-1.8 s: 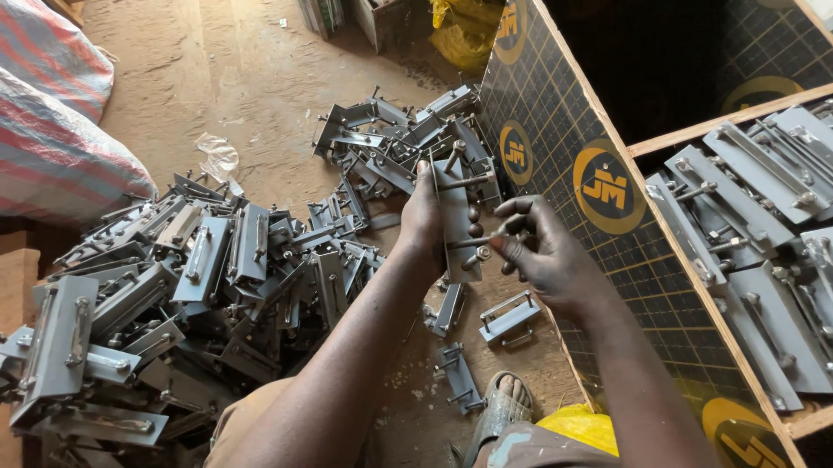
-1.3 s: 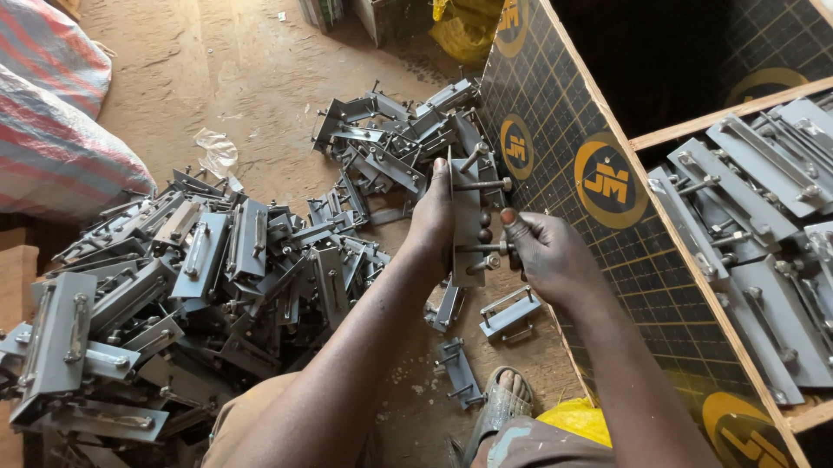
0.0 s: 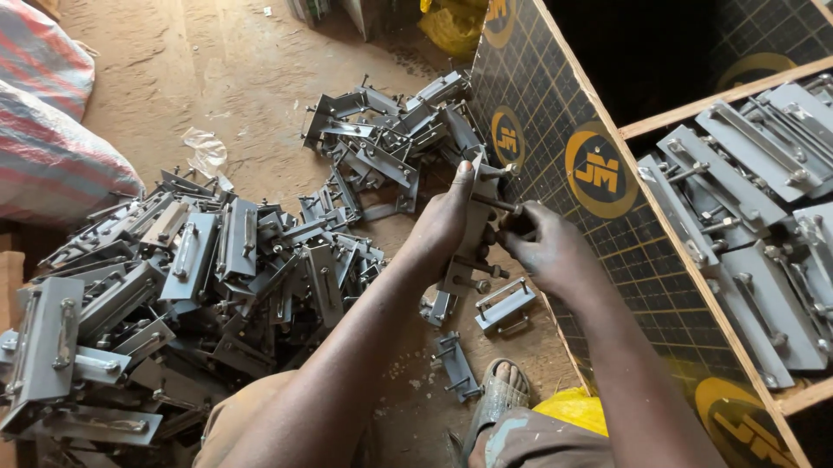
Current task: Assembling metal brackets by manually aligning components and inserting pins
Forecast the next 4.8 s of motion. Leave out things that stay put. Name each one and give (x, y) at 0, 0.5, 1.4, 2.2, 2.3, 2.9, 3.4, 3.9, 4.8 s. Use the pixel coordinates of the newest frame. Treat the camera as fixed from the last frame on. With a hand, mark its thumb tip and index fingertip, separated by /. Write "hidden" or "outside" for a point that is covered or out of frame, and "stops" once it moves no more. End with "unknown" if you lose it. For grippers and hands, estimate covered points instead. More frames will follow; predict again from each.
gray metal angle bracket with bolts: (472, 226) (472, 230) (469, 223) (471, 224) (470, 225) (469, 227) (470, 228) (473, 233) (492, 249)
left hand: (488, 152)/(495, 210) (463, 164)/(494, 224) (453, 160)/(498, 190) (456, 162)/(500, 189) (457, 161)/(499, 188) (456, 162)/(501, 189) (456, 164)/(499, 189) (460, 175)/(493, 199) (479, 180)/(521, 229)
right hand: (500, 239)/(504, 228) (512, 231)/(511, 209) (510, 200)/(526, 193) (513, 207)/(519, 180) (507, 198)/(512, 192) (507, 200)/(512, 189) (507, 203)/(514, 193) (508, 207)/(516, 204) (527, 207)/(532, 234)

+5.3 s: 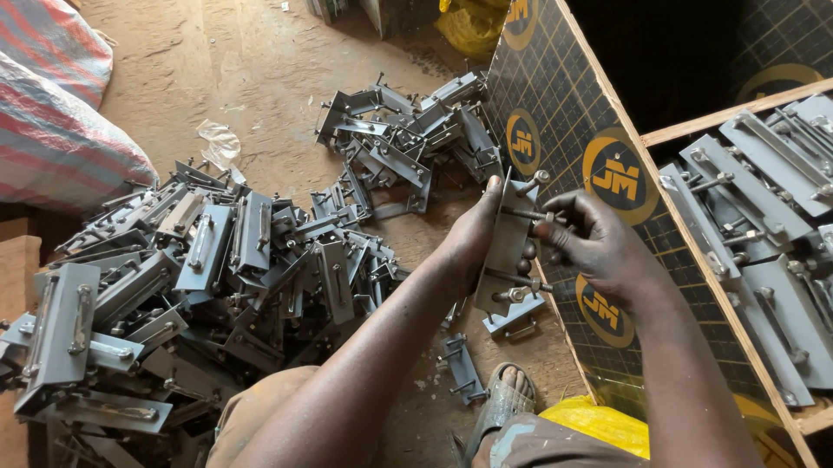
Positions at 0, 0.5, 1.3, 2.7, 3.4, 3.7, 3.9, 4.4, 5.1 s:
left hand: (489, 181)/(529, 216) (503, 188)/(540, 237) (508, 181)/(533, 243) (516, 185)/(539, 252) (515, 185)/(539, 249) (513, 184)/(539, 246) (519, 190)/(543, 244) (512, 183)/(540, 247) (515, 187)/(542, 251)
right hand: (536, 221)/(544, 223) (550, 212)/(555, 195) (553, 209)/(565, 181) (551, 208)/(573, 208) (546, 208)/(564, 204) (553, 217)/(555, 196) (544, 213)/(567, 195) (552, 209)/(558, 196) (548, 209)/(558, 199)

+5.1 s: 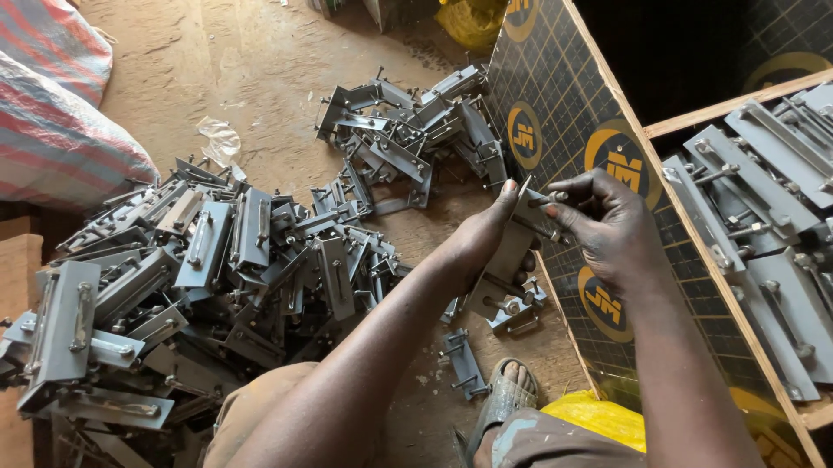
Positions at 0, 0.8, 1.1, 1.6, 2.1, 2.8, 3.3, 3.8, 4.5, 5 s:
gray metal angle bracket with bolts: (512, 251) (511, 250) (510, 249) (506, 248) (511, 250) (512, 251) (482, 213) (466, 202) (472, 205) (471, 208)
left hand: (512, 179)/(541, 244) (512, 176)/(542, 241) (512, 179)/(540, 245) (509, 173)/(538, 239) (516, 179)/(539, 241) (518, 183)/(541, 241) (441, 153)/(506, 189) (412, 155)/(482, 169) (424, 154)/(489, 172) (424, 153)/(487, 176)
right hand: (547, 202)/(556, 191) (550, 204)/(568, 207) (551, 203)/(564, 201) (545, 201)/(567, 185) (541, 203)/(549, 192) (540, 203)/(553, 192) (550, 195)/(556, 207) (510, 211)/(513, 217) (513, 203)/(516, 236) (515, 207)/(515, 226)

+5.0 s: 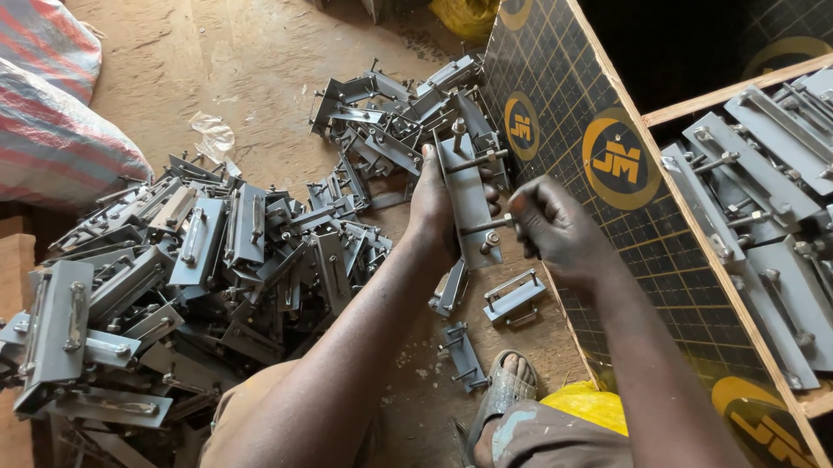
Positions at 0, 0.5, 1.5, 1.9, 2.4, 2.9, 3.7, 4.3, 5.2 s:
gray metal angle bracket with bolts: (469, 200) (468, 202) (472, 205) (472, 205) (468, 205) (441, 196) (449, 198) stops
left hand: (421, 145)/(485, 168) (419, 145)/(484, 173) (432, 148)/(489, 171) (431, 147)/(490, 178) (424, 147)/(481, 174) (389, 151)/(443, 172) (401, 150)/(456, 175) (405, 152)/(457, 176) (432, 134)/(458, 176)
right hand: (513, 198)/(513, 218) (496, 223)/(503, 228) (513, 203)/(514, 226) (493, 218)/(507, 229) (504, 200)/(517, 241) (475, 222)/(474, 214) (475, 224)/(498, 233) (489, 236)/(491, 190) (473, 229)/(501, 242)

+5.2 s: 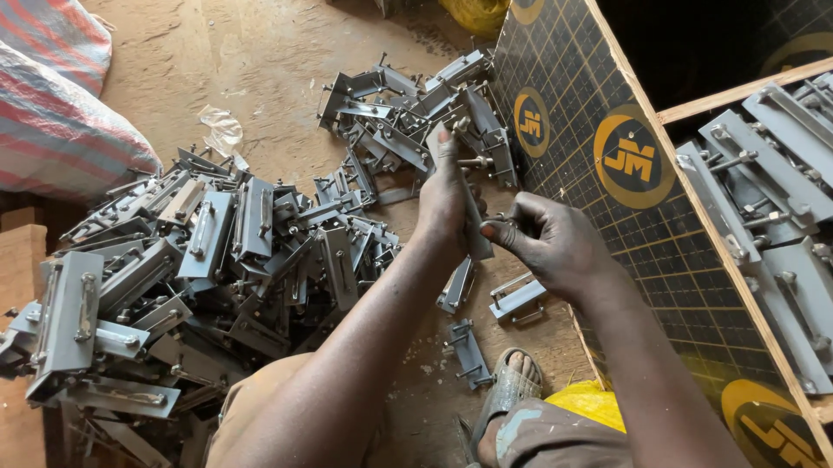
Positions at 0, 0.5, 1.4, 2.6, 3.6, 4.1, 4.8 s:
gray metal angle bracket with bolts: (462, 195) (454, 193) (469, 201) (460, 197) (463, 199) (464, 198) (342, 136)
left hand: (442, 129)/(468, 172) (423, 120)/(449, 169) (433, 132)/(480, 173) (425, 135)/(468, 172) (433, 132)/(470, 172) (432, 128)/(473, 170) (365, 162)/(337, 150)
right hand: (483, 226)/(511, 240) (480, 240)/(482, 195) (490, 224)/(499, 218) (495, 220)/(500, 204) (492, 227)/(485, 217) (484, 228)/(498, 230) (477, 243)/(487, 233)

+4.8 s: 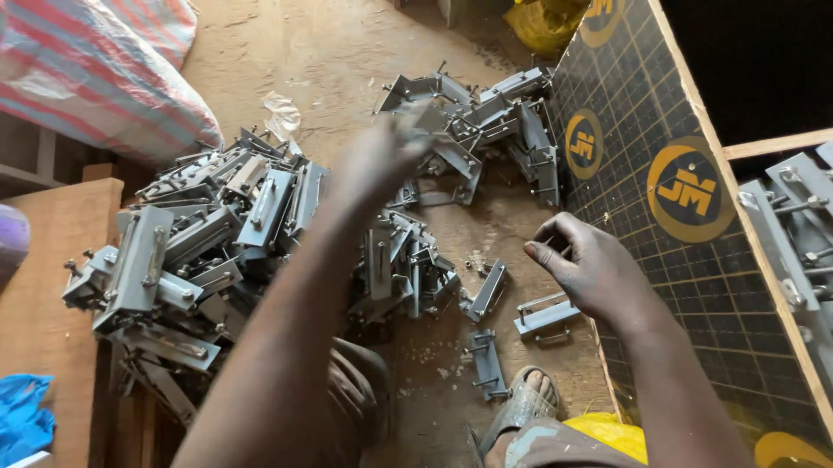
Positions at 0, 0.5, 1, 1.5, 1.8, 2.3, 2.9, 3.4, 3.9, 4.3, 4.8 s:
gray metal angle bracket with bolts: (416, 130) (232, 210) stops
gray metal angle bracket with bolts: (487, 291) (487, 291) (487, 291) (509, 257) (523, 236) (545, 200) (552, 203) (551, 211) (535, 207) (533, 195) (527, 188)
left hand: (434, 156)/(407, 143) (337, 182)/(305, 186) (527, 235)/(503, 219) (539, 233)/(522, 218) (532, 226)/(514, 213) (567, 195)/(546, 200) (573, 115)/(569, 171) (558, 134)/(560, 183) (549, 147)/(537, 181) (520, 128)/(547, 166) (493, 117)/(533, 148)
right hand: (529, 248)/(538, 241) (511, 256)/(517, 251) (544, 268)/(549, 264) (502, 273)/(511, 273) (483, 249)/(489, 249) (518, 219)/(520, 218) (562, 217)/(595, 178) (558, 199)/(550, 194) (585, 200)/(575, 190) (592, 207)/(590, 192) (610, 191)/(586, 185)

